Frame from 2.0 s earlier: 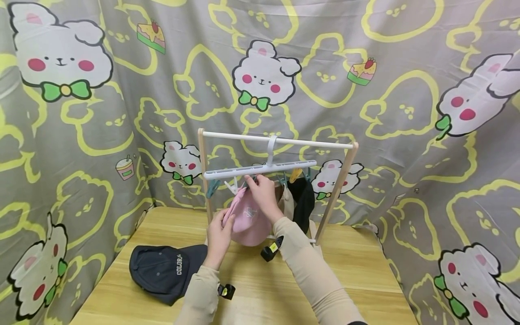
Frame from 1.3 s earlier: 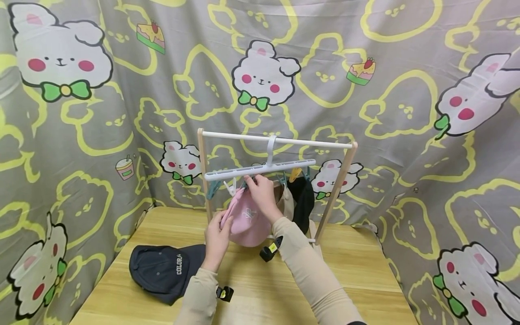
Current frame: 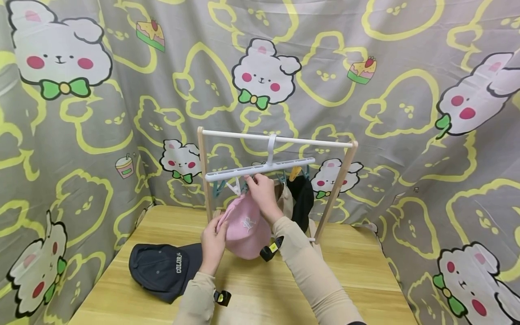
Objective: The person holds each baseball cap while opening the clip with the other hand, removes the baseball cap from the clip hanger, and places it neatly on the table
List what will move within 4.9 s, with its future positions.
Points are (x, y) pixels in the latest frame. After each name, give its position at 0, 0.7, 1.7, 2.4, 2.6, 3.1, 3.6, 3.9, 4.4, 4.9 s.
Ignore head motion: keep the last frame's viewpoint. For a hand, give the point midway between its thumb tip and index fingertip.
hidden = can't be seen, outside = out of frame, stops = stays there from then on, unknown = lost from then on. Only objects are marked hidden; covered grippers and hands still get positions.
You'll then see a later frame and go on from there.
pink baseball cap: (245, 227) (241, 230) (224, 245) (214, 250) (210, 253) (204, 257) (199, 260) (193, 261) (188, 262) (187, 263)
navy baseball cap: (162, 270) (162, 270) (162, 270) (162, 270) (162, 270) (162, 270) (147, 262) (143, 257) (140, 252) (138, 252)
left hand: (226, 220) (219, 226) (201, 242) (191, 249) (187, 252) (176, 258) (169, 262) (162, 261) (159, 258) (158, 257)

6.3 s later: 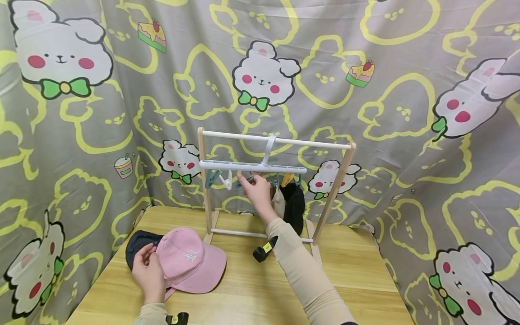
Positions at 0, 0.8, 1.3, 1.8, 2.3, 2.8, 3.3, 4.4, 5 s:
left hand: (151, 251) (156, 247) (168, 239) (183, 230) (199, 226) (216, 222) (233, 218) (263, 213) (273, 214)
right hand: (241, 182) (244, 184) (251, 189) (261, 194) (271, 194) (277, 192) (279, 189) (277, 181) (272, 181)

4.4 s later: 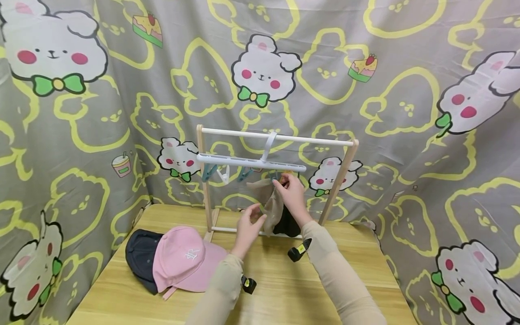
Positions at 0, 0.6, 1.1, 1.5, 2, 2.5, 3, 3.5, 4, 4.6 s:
beige baseball cap: (272, 209) (275, 206) (277, 206) (276, 208) (273, 209) (270, 215) (265, 223) (264, 226) (263, 231) (253, 240)
left hand: (264, 211) (274, 212) (276, 214) (273, 215) (269, 218) (260, 216) (254, 216) (253, 217) (252, 218) (245, 221)

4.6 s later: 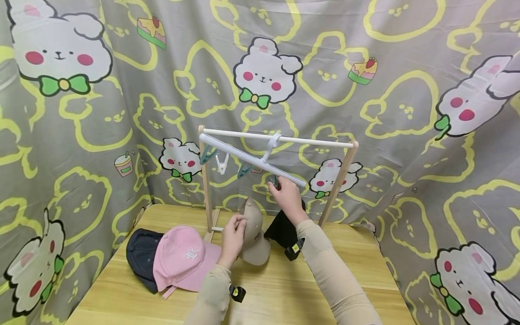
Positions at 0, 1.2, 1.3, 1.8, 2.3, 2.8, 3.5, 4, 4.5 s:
beige baseball cap: (254, 234) (251, 242) (251, 243) (248, 249) (245, 254) (242, 257) (238, 259) (235, 263) (232, 264)
left hand: (245, 221) (241, 229) (240, 230) (237, 237) (232, 244) (226, 248) (220, 255) (214, 259) (209, 262)

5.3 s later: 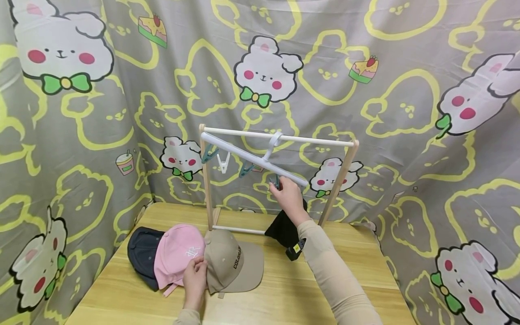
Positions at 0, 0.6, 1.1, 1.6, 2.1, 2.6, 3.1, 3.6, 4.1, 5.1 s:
left hand: (203, 262) (200, 258) (197, 255) (198, 251) (204, 239) (212, 231) (229, 218) (240, 212) (248, 211) (260, 214)

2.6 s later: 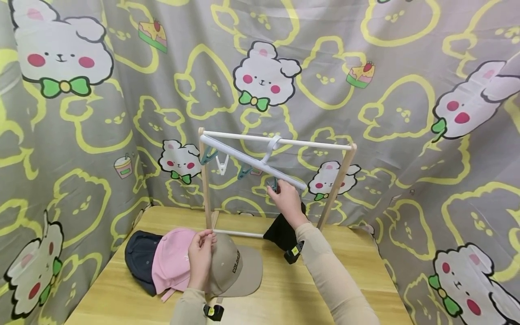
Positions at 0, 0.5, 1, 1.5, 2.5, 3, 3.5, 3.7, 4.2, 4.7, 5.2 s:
black baseball cap: (280, 232) (280, 232) (280, 232) (280, 232) (280, 232) (280, 232) (280, 232) (280, 232) (289, 224) (291, 226) (292, 229)
left hand: (210, 234) (227, 221) (239, 215) (247, 214) (258, 217) (262, 219) (269, 220) (272, 219) (279, 218) (282, 221) (287, 228)
right hand: (273, 192) (273, 191) (272, 192) (273, 192) (277, 195) (284, 199) (293, 201) (296, 199) (297, 196) (294, 197) (292, 200)

